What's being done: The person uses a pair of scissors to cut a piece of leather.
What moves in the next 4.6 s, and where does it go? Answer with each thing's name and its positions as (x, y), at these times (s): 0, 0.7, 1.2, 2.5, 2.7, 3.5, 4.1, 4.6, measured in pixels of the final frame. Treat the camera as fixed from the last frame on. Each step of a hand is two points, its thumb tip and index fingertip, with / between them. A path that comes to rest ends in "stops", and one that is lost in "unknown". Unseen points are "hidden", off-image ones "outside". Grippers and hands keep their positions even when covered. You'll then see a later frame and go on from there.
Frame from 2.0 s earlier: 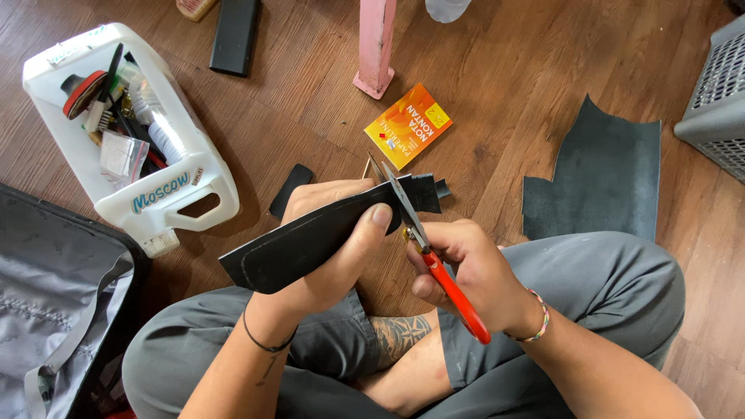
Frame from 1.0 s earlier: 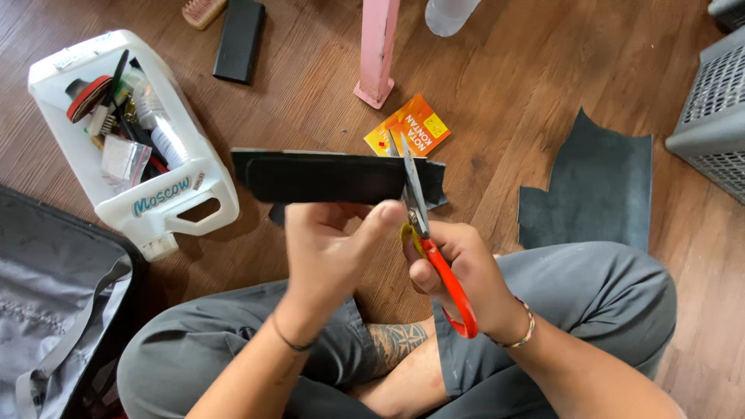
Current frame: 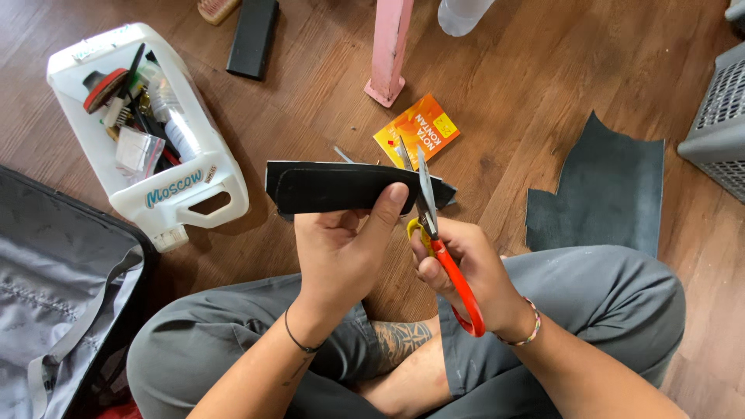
red-handled scissors: (435, 240) (439, 242) (442, 244) (435, 248) (434, 249) (434, 245) (425, 247) (425, 252)
black leather piece with rounded ends: (343, 187) (339, 179) (336, 177) (335, 178) (333, 176) (338, 159) (345, 174) (340, 171)
left hand: (399, 191)/(397, 183) (399, 188)/(400, 185) (393, 195)/(397, 196) (387, 203)/(372, 225) (385, 207)/(380, 220) (350, 173)/(334, 221) (386, 202)/(368, 232) (380, 203)/(364, 232)
right hand: (414, 256)/(422, 266) (420, 268)/(439, 270) (430, 282)/(456, 274) (433, 289)/(452, 271) (432, 292)/(451, 274) (428, 284)/(455, 272) (423, 280)/(439, 275) (419, 290)/(441, 279)

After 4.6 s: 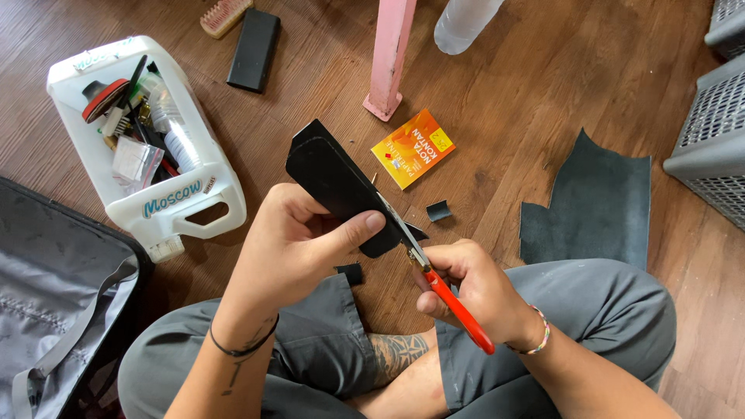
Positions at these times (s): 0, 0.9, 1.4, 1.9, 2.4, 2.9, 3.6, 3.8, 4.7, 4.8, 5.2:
red-handled scissors: (426, 267) (428, 269) (425, 263) (425, 266) (428, 267) (428, 273) (431, 276) (431, 272) (429, 278) stops
black leather piece with rounded ends: (345, 187) (348, 196) (349, 193) (353, 200) (360, 208) (357, 212) (365, 219) (364, 212) (371, 230) (371, 231) (378, 238)
left hand: (383, 219)/(367, 246) (390, 227)/(382, 248) (376, 210)/(343, 245) (382, 216)/(345, 251) (386, 225)/(358, 256) (385, 228)/(373, 251) (393, 235)/(384, 253) (391, 241)/(392, 241) (381, 225)/(354, 253) (381, 227)/(353, 253) (389, 230)/(370, 252)
right hand: (422, 305)/(441, 294) (424, 307)/(440, 295) (408, 290)/(432, 291) (407, 296)/(434, 294) (407, 298)/(433, 292) (412, 306)/(437, 297) (410, 303)/(445, 295) (417, 303)/(436, 293) (413, 305)/(429, 298) (406, 306)/(441, 297) (413, 303)/(424, 297)

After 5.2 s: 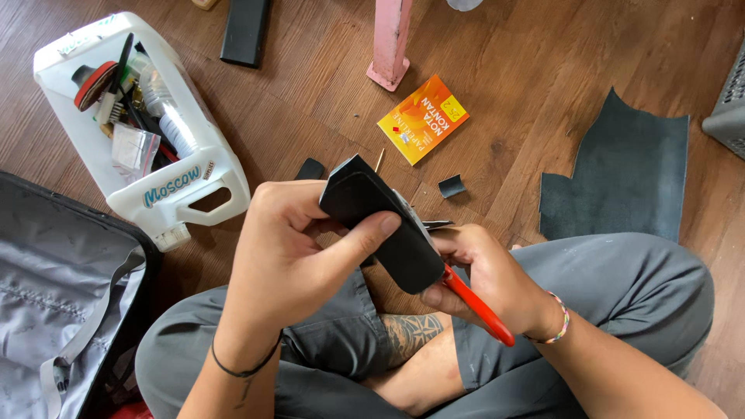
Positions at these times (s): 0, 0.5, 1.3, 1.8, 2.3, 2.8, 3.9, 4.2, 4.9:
red-handled scissors: (443, 268) (445, 269) (448, 269) (450, 261) (447, 264) (452, 263) (457, 275) stops
black leather piece with rounded ends: (382, 225) (381, 227) (391, 231) (390, 214) (393, 227) (396, 214) (404, 228) (401, 231) (412, 242)
left hand: (393, 216)/(374, 240) (392, 219)/(371, 243) (403, 225)/(392, 244) (377, 194)/(370, 221) (387, 204)/(353, 244) (382, 179)/(376, 210) (393, 199)/(369, 241) (393, 201)/(376, 238) (405, 211)/(350, 252)
right hand: (422, 296)/(436, 284) (425, 301)/(436, 295) (417, 286)/(448, 287) (418, 279)/(437, 285) (409, 292)/(418, 286) (416, 288)/(432, 280) (414, 285)/(422, 283) (408, 283)/(438, 289) (414, 282)/(401, 276)

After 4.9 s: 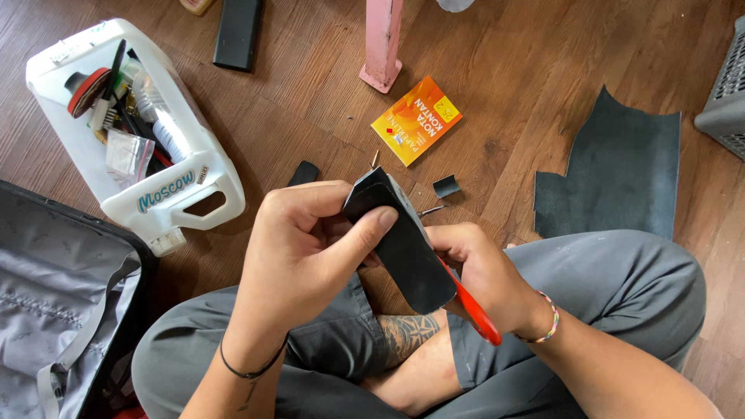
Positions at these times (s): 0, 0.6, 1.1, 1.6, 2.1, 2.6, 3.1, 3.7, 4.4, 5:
red-handled scissors: (451, 277) (451, 271) (462, 299) (465, 304) (469, 316) (474, 317) (436, 260) (430, 263) (432, 263) (427, 241)
black leather piece with rounded ends: (399, 242) (397, 228) (404, 248) (407, 256) (409, 259) (415, 263) (408, 269) (395, 281) (363, 286) (371, 243)
left hand: (391, 212)/(337, 254) (370, 181)/(362, 221) (384, 202)/(372, 234) (387, 210)/(364, 244) (386, 211)/(360, 249) (394, 216)/(342, 256) (390, 220)/(355, 254) (384, 232)/(355, 263) (371, 232)/(301, 252) (326, 170)/(342, 211)
right hand: (404, 282)/(392, 276) (403, 276)/(426, 280) (401, 289)/(426, 288) (398, 281)/(408, 284) (393, 282)/(411, 290) (398, 291)/(377, 266) (401, 273)/(428, 282) (403, 286)/(441, 282) (408, 295)/(457, 276) (411, 270)/(442, 276)

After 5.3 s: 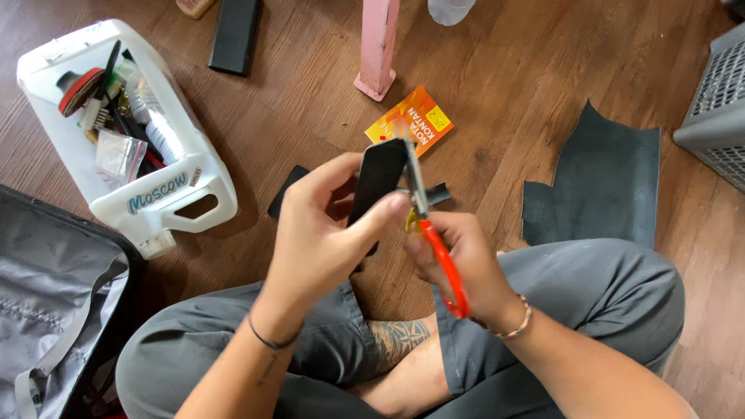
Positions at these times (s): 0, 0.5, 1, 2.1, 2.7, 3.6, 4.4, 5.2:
red-handled scissors: (424, 219) (408, 230) (417, 232) (424, 248) (419, 254) (417, 263) (414, 265) (419, 253)
black leather piece with rounded ends: (372, 196) (357, 216) (363, 229) (337, 252) (324, 263) (330, 278) (328, 283) (337, 263)
left hand: (408, 197)/(394, 192) (373, 173)/(349, 215) (381, 183)/(333, 229) (370, 210)/(339, 245) (360, 221)/(285, 237) (375, 239)/(305, 251) (378, 245)/(312, 259) (383, 232)/(320, 245)
right hand: (408, 238)/(424, 260) (390, 249)/(410, 267) (404, 254)/(417, 260) (415, 284)/(444, 273) (413, 292)/(438, 280) (407, 300)/(436, 282) (400, 303)/(428, 283) (395, 293)/(449, 271)

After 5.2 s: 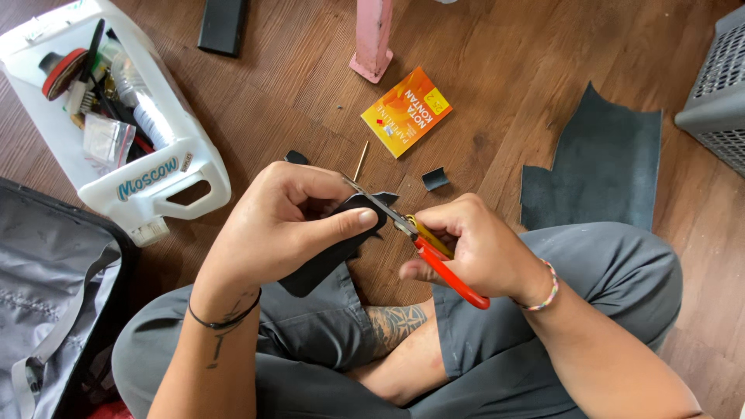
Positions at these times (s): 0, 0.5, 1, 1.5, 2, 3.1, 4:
red-handled scissors: (416, 236) (431, 197) (437, 194) (419, 207) (413, 214) (420, 218) (423, 221)
black leather piece with rounded ends: (331, 247) (350, 211) (390, 201) (389, 208) (385, 220) (390, 232) (392, 233)
left hand: (378, 214)/(312, 228) (374, 173)/(372, 172) (363, 168)/(375, 157) (376, 177)/(379, 172) (377, 172)/(375, 168) (382, 178)/(381, 176) (383, 181)/(382, 184)
right hand: (391, 277)/(447, 253) (405, 229)/(423, 238) (438, 220)/(417, 233) (385, 242)/(392, 224) (387, 239)/(397, 235) (408, 231)/(417, 243) (404, 241)/(414, 248)

